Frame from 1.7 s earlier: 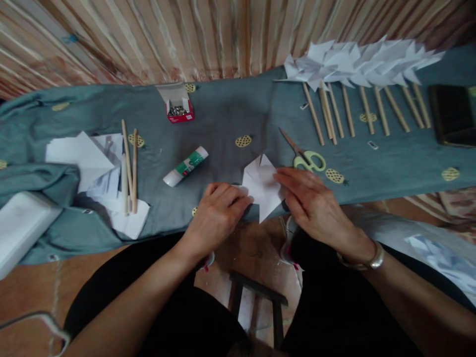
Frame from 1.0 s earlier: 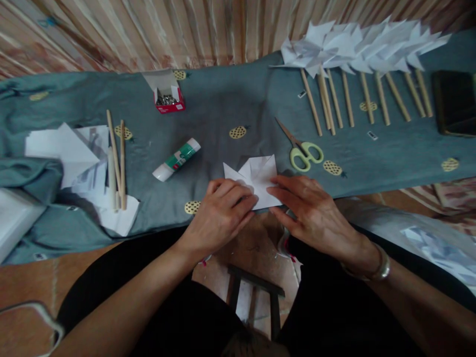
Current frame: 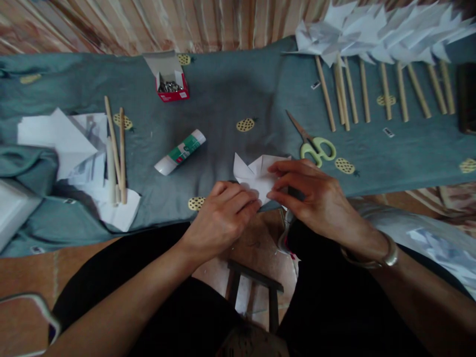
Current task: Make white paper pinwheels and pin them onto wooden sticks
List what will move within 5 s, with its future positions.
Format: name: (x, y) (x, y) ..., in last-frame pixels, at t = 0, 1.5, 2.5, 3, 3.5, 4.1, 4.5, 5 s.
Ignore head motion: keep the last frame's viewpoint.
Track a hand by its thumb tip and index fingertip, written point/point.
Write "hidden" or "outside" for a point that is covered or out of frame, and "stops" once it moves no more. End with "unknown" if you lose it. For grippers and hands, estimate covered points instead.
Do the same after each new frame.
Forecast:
left hand: (258, 210)/(262, 206) (258, 211)/(264, 203) (260, 210)/(267, 202) (259, 209)/(268, 200) stops
right hand: (273, 192)/(273, 195) (269, 183)/(264, 189) (270, 181)/(264, 186) (267, 183)/(263, 187) (271, 189)/(260, 187) (271, 197)/(255, 186) (275, 199)/(257, 185) (281, 191)/(265, 176)

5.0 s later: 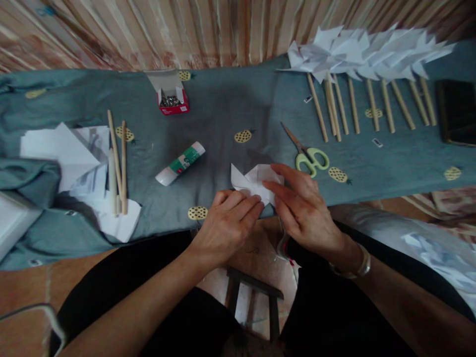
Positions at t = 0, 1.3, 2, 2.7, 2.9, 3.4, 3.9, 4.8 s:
white paper pinwheel: (254, 186) (257, 188) (257, 187) (257, 187) (257, 187) (259, 188) (261, 185) (268, 185)
left hand: (260, 216)/(266, 206) (260, 217)/(265, 206) (260, 217)/(265, 206) (258, 215)/(264, 207) (257, 215)/(264, 205) (260, 214)/(265, 204) (258, 209)/(270, 191) (255, 190)/(270, 169)
right hand: (278, 201)/(263, 187) (275, 196)/(263, 193) (270, 198)/(260, 195) (270, 200)/(259, 196) (271, 198)/(258, 197) (280, 190)/(272, 181) (275, 179)/(276, 164) (279, 178)/(287, 150)

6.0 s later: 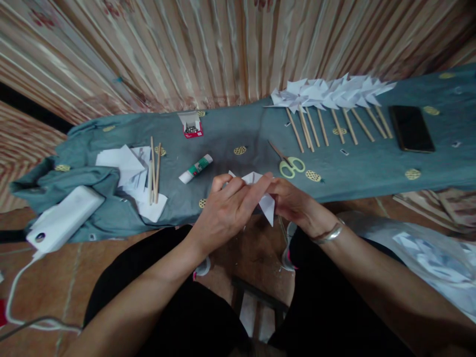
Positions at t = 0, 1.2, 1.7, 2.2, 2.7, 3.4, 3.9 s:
white paper pinwheel: (257, 191) (255, 174) (251, 169) (248, 169) (249, 171) (251, 171) (244, 169)
left hand: (254, 199)/(274, 173) (257, 179)/(254, 175) (252, 172)/(252, 167) (250, 173)/(247, 172) (253, 174)/(249, 174) (255, 174)/(251, 172) (248, 172)/(245, 172)
right hand: (254, 192)/(256, 193) (259, 175)/(260, 177) (255, 169)/(262, 147) (252, 170)/(254, 156) (250, 173)/(252, 158) (252, 172)/(256, 159) (245, 171)/(249, 161)

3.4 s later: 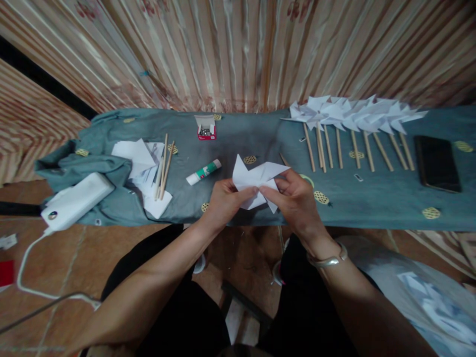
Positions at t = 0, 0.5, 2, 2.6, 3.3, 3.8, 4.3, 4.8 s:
white paper pinwheel: (258, 185) (251, 183) (75, 124) (80, 124) (97, 124) (117, 128) (174, 138) (187, 141)
left hand: (261, 190)/(258, 186) (254, 188)/(252, 186) (84, 129)/(85, 124) (87, 128)/(94, 124) (107, 127)/(111, 122) (120, 130)/(122, 125) (177, 142)/(180, 139) (191, 146)/(190, 142)
right hand: (259, 188)/(265, 174) (252, 186)/(257, 175) (200, 130)/(201, 132) (198, 124)/(199, 127) (201, 130)/(201, 134) (216, 134)/(215, 136) (252, 183)/(250, 186) (250, 182)/(249, 183)

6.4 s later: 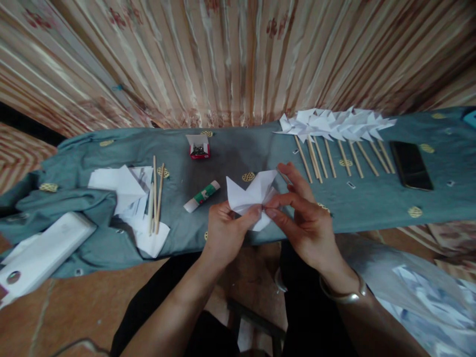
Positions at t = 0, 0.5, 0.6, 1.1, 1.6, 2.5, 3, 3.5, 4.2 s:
right hand: (268, 211)/(267, 211) (269, 211)/(267, 211) (269, 211)/(267, 211) (268, 210)/(268, 210) (267, 210)/(268, 210) (266, 211)/(274, 177) (265, 210)/(274, 180) (265, 209)/(274, 181) (265, 208)/(274, 184)

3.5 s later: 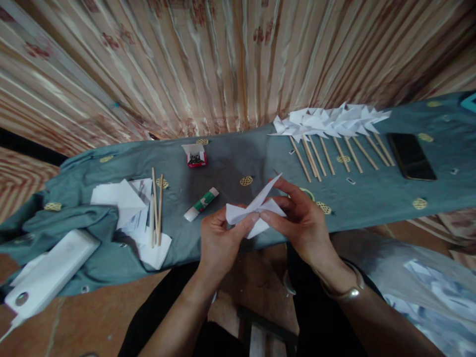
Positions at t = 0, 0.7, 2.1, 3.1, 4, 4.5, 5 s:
left hand: (259, 214)/(253, 215) (257, 214)/(254, 215) (255, 214)/(253, 212) (257, 222)/(254, 214) (235, 215)/(237, 216) (154, 197)/(155, 193) (161, 198)/(161, 198)
right hand: (262, 214)/(270, 185) (261, 213)/(269, 188) (260, 213)/(268, 190) (254, 217)/(260, 198) (257, 209)/(260, 195) (266, 208)/(267, 194) (268, 207)/(270, 193)

